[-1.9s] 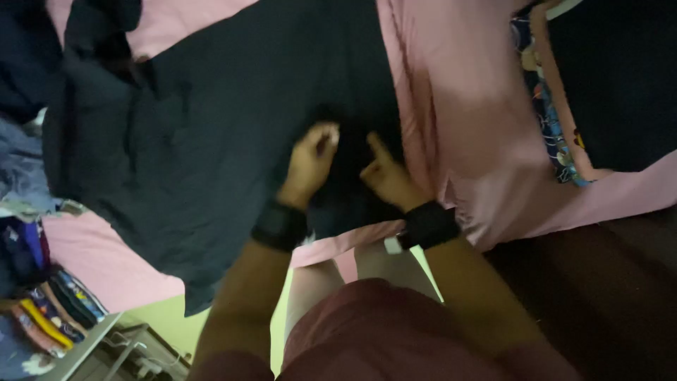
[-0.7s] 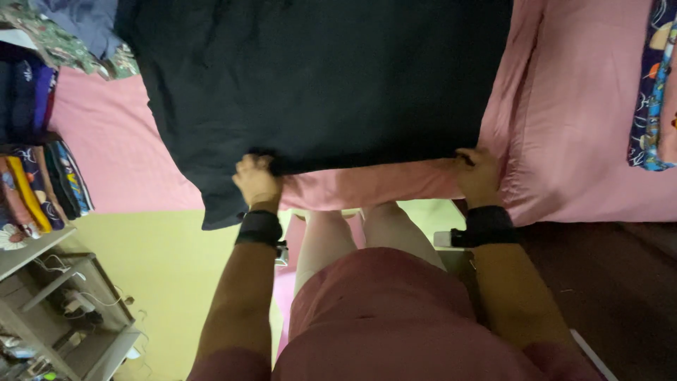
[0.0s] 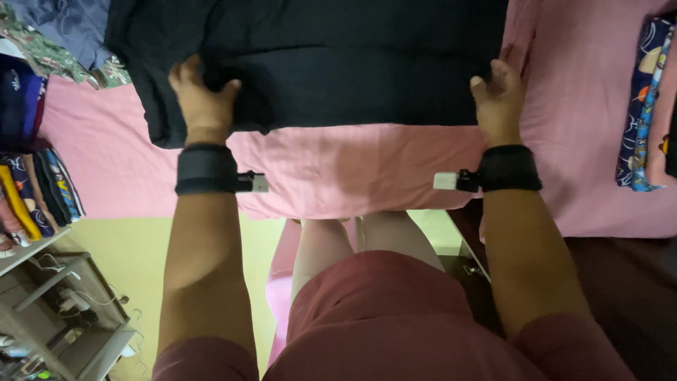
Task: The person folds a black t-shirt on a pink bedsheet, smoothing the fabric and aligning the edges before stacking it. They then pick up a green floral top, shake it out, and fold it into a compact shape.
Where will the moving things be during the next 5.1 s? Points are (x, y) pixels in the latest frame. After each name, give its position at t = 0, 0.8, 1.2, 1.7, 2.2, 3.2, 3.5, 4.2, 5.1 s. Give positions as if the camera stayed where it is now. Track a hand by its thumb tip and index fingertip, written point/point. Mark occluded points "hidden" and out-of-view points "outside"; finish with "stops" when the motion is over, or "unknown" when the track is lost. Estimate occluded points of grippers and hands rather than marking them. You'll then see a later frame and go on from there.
black t-shirt: (312, 53) (339, 64) (346, 79) (348, 95) (372, 57) (333, 45) (332, 47) (312, 55) (324, 55)
left hand: (232, 86)/(200, 68) (229, 138)/(220, 137) (205, 142)/(203, 142) (174, 157)/(179, 152) (211, 155)/(185, 139) (204, 130)/(205, 131) (203, 140)/(202, 146) (203, 149)/(192, 140) (190, 157)/(181, 149)
right hand: (476, 78)/(491, 61) (468, 118)/(455, 126) (484, 126)/(476, 127) (492, 141)/(499, 133) (344, 149)/(353, 122) (330, 87)/(331, 68) (328, 93)/(337, 77) (325, 128)/(332, 118) (327, 123)/(334, 120)

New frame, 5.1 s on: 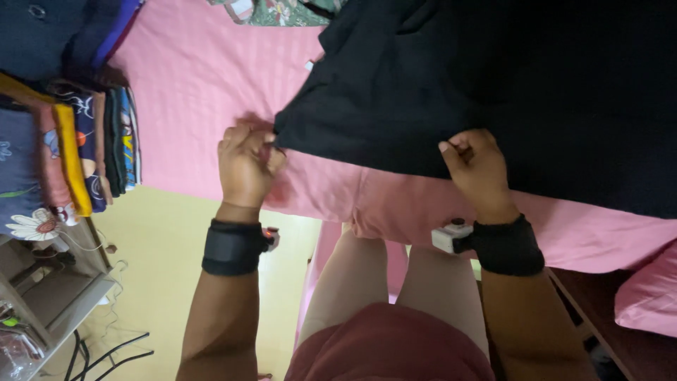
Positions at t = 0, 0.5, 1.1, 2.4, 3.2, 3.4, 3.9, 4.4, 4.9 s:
black t-shirt: (502, 79) (508, 85) (497, 88) (548, 69) (481, 64) (483, 70) (504, 82) (525, 98) (510, 103)
left hand: (279, 151)/(272, 140) (285, 145)/(278, 136) (272, 132)/(274, 128) (306, 123)/(284, 117) (361, 128)/(346, 110) (348, 119)/(328, 92) (368, 120)/(362, 105) (391, 97)/(382, 68) (370, 67)/(395, 71)
right hand: (443, 147)/(453, 145) (442, 145)/(452, 144) (444, 144)/(454, 143) (472, 45)/(483, 42) outside outside (507, 48)/outside (501, 43)/outside (508, 35)/(512, 38)

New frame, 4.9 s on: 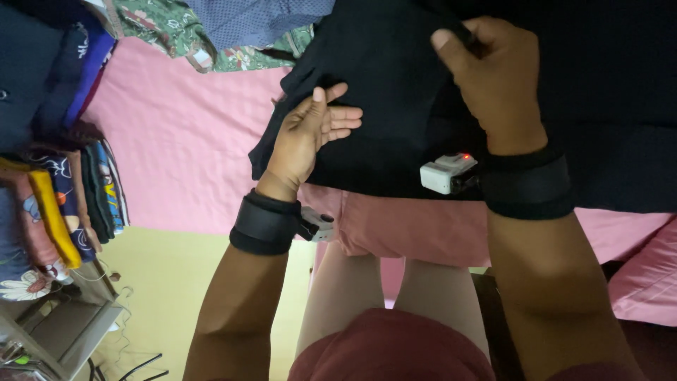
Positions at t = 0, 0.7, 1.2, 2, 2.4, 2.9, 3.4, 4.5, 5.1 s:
black t-shirt: (455, 106) (478, 99) (478, 102) (470, 102) (472, 97) (480, 93) (467, 95) (447, 112) (467, 108)
left hand: (317, 89)/(346, 87) (324, 117)/(331, 110) (315, 139)/(318, 125) (321, 151)/(304, 81) (311, 84)/(282, 57) (244, 39)/(241, 47) (259, 131)/(248, 132) (239, 169)/(241, 167) (235, 161)/(221, 155)
right hand: (440, 44)/(447, 44) (404, 183)/(402, 178) (390, 156)/(399, 148) (395, 168)/(414, 106) (410, 160)/(421, 134) (402, 169)/(421, 135) (428, 179)/(437, 155) (433, 189)/(432, 181) (467, 199)/(474, 190)

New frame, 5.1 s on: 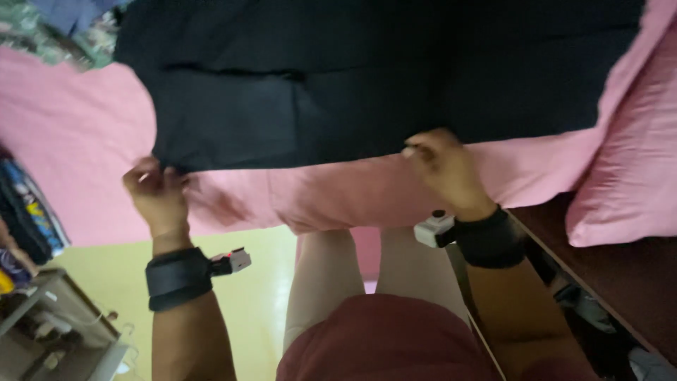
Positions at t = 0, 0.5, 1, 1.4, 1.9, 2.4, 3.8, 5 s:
black t-shirt: (381, 69) (350, 43) (332, 49) (317, 49) (321, 56) (327, 61) (377, 66) (343, 88)
left hand: (170, 170)/(153, 166) (304, 130)/(293, 126) (390, 103)/(386, 93) (370, 113)/(363, 107) (295, 157)/(299, 169) (280, 160)/(287, 168) (177, 172)/(191, 155) (361, 150)/(361, 146)
right hand: (402, 160)/(407, 149) (574, 42)/(590, 8) (536, 55)/(544, 33) (519, 103)/(515, 105) (524, 116)/(525, 124) (532, 107)/(538, 117) (578, 112)/(571, 128) (433, 150)/(427, 130)

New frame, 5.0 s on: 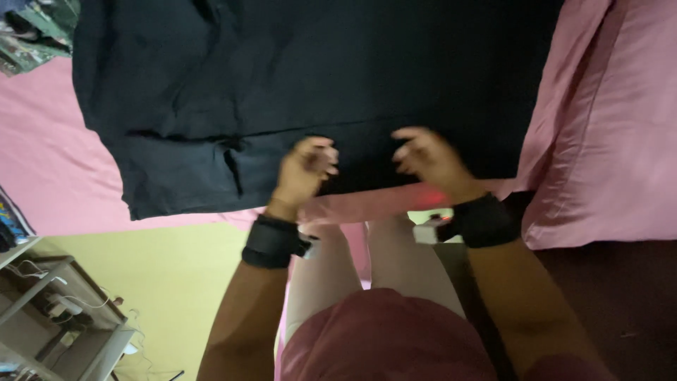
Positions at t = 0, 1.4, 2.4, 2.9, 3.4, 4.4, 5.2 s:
black t-shirt: (312, 90) (305, 114) (326, 137) (288, 143) (288, 143) (288, 143) (294, 126)
left hand: (330, 152)/(331, 148) (178, 67)/(159, 71) (272, 192)/(262, 188) (333, 177)/(324, 150) (344, 182)/(339, 158) (250, 167)/(253, 157) (268, 160)/(245, 151)
right hand: (402, 155)/(397, 135) (547, 42)/(561, 31) (508, 161)/(510, 150) (322, 131)/(322, 118) (338, 122)/(342, 123) (335, 215)/(325, 193) (308, 134)/(315, 122)

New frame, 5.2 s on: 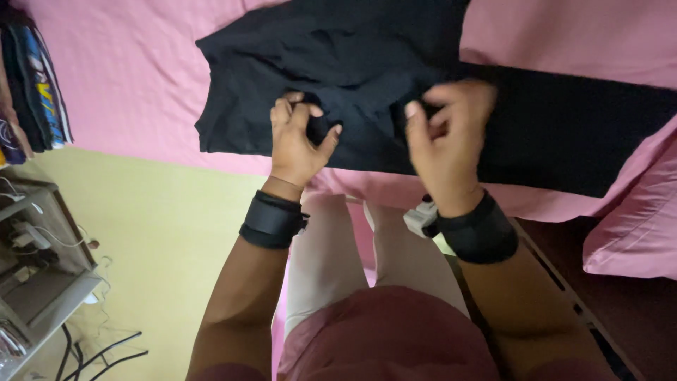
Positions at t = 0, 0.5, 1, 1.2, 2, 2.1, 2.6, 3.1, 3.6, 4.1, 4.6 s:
black t-shirt: (418, 101) (435, 109) (452, 111) (444, 117) (462, 130) (466, 130) (450, 127) (442, 135) (442, 133) (440, 129) (430, 116)
left hand: (336, 129)/(316, 113) (297, 107)/(295, 82) (294, 107)/(269, 65) (286, 94)/(285, 92) (289, 87)/(294, 51) (276, 81)/(282, 53) (264, 69)/(274, 74) (245, 64)/(264, 66) (235, 47)/(259, 53) (258, 56)/(255, 50) (354, 95)/(346, 76)
right hand: (410, 112)/(425, 101) (366, 120)/(367, 125) (377, 137)/(388, 126) (461, 112)/(469, 117) (458, 151)/(475, 122) (429, 217)/(424, 181) (440, 143)/(450, 131) (438, 143)/(453, 115) (440, 142)/(457, 114) (432, 144)/(454, 115) (417, 138)/(427, 119)

